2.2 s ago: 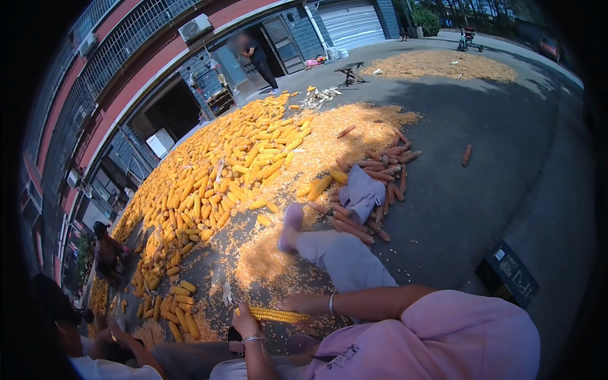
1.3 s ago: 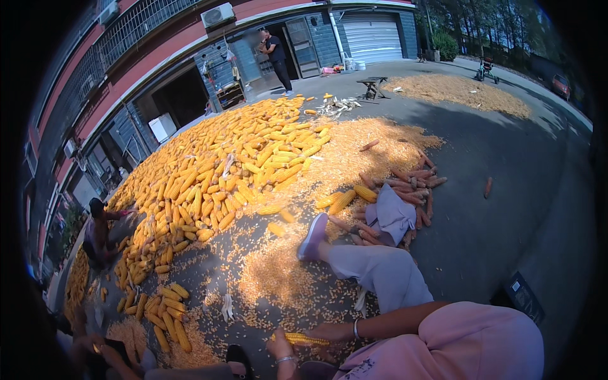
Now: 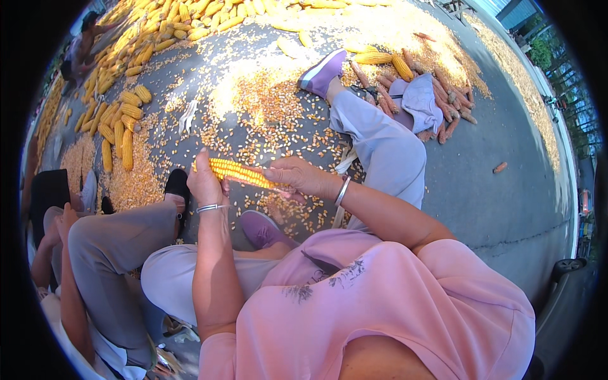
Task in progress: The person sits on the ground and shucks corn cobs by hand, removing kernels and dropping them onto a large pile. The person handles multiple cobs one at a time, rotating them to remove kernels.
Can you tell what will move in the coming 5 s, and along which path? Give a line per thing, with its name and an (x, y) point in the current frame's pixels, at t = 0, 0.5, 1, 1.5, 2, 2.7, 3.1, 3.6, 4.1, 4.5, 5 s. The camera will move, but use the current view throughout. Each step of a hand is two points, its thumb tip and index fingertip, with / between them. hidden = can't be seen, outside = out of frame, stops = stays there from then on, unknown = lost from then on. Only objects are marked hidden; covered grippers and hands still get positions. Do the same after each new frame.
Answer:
partly shelled yellow corn cob: (241, 175) (248, 176) (245, 175) (252, 177) (246, 173) (253, 176) stops
left hand: (203, 147)/(210, 160) (204, 148)/(212, 161) (208, 155)/(219, 165) (210, 152)/(220, 162) (204, 155)/(213, 168) (223, 154)/(233, 165) (222, 153)/(233, 163) (225, 149)/(231, 158) (226, 150)/(235, 156) (217, 148)/(229, 156) (216, 148)/(228, 157)
right hand: (269, 163)/(274, 188) (275, 154)/(283, 189) (262, 173)/(275, 177) (270, 155)/(280, 182) (270, 152)/(273, 172) (260, 168)/(268, 178) (263, 163)/(272, 179) (262, 187)/(273, 196) (268, 195)/(274, 184) (264, 188)/(270, 189) (266, 197)/(270, 187)

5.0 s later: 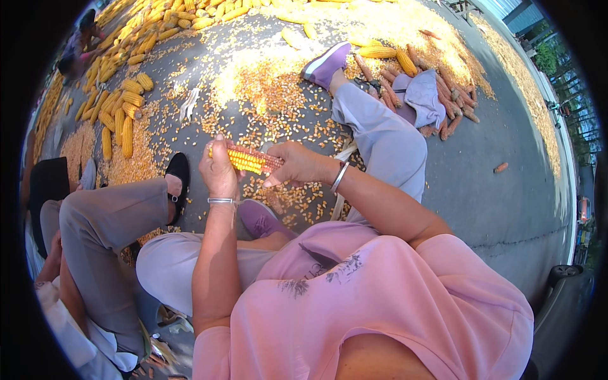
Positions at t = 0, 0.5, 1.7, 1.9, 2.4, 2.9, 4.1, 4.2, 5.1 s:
partly shelled yellow corn cob: (257, 161) (251, 160) (250, 156) (250, 157) (256, 161) (267, 165) (266, 172) (264, 171) (266, 165)
left hand: (217, 134)/(229, 143) (206, 135)/(220, 144) (207, 136)/(220, 148) (212, 136)/(224, 149) (219, 136)/(238, 148) (224, 140)/(251, 155) (236, 142)/(259, 159) (234, 143)/(258, 159) (233, 140)/(259, 153)
right hand: (266, 184)/(270, 175) (273, 185)/(271, 169) (276, 180)/(260, 152) (268, 177)/(268, 158) (253, 153)/(264, 169) (266, 142)/(274, 171) (253, 158)/(266, 165) (253, 157)/(263, 161) (254, 139)/(269, 160)

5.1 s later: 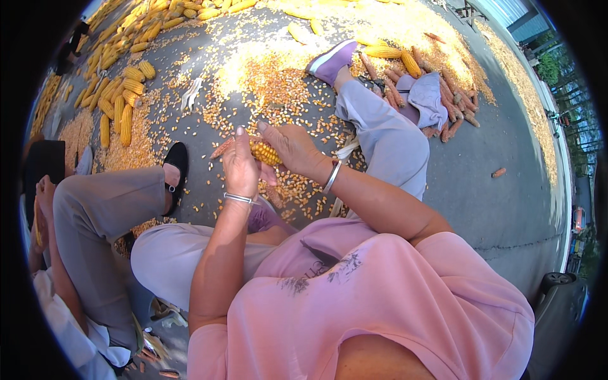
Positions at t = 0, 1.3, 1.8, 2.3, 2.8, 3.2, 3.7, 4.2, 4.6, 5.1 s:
partly shelled yellow corn cob: (270, 156) (273, 158) (271, 159) (282, 164) (276, 162) (264, 162) (285, 169) (284, 168) (256, 156) (252, 162)
left hand: (238, 129)/(263, 144) (242, 129)/(260, 146) (236, 134)/(251, 154) (237, 130)/(256, 149) (229, 131)/(251, 149) (240, 133)/(254, 154) (257, 151)/(264, 151) (259, 143)/(260, 152) (217, 134)/(228, 146) (217, 144)/(232, 147)
right hand: (260, 129)/(273, 151) (265, 133)/(270, 158) (263, 138)/(273, 162) (272, 125)/(276, 157) (266, 137)/(268, 153) (256, 149)/(270, 167) (276, 146)/(278, 167) (278, 143)/(285, 159) (273, 153)/(279, 169) (267, 156)/(267, 191)

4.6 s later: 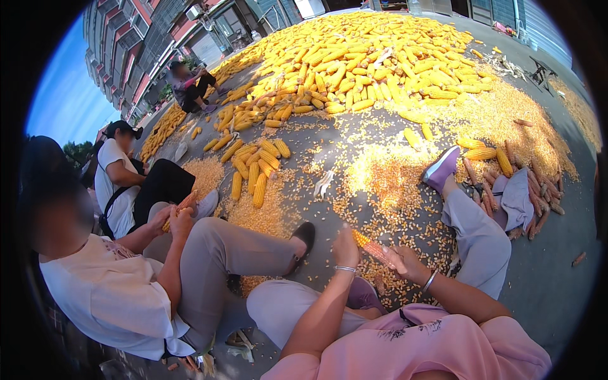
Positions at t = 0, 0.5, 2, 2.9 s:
partly shelled yellow corn cob: (374, 250) (370, 254) (364, 257) (372, 260)
right hand: (388, 250)/(389, 263) (383, 252)/(376, 278) (374, 259)/(368, 281) (383, 258)/(378, 282)

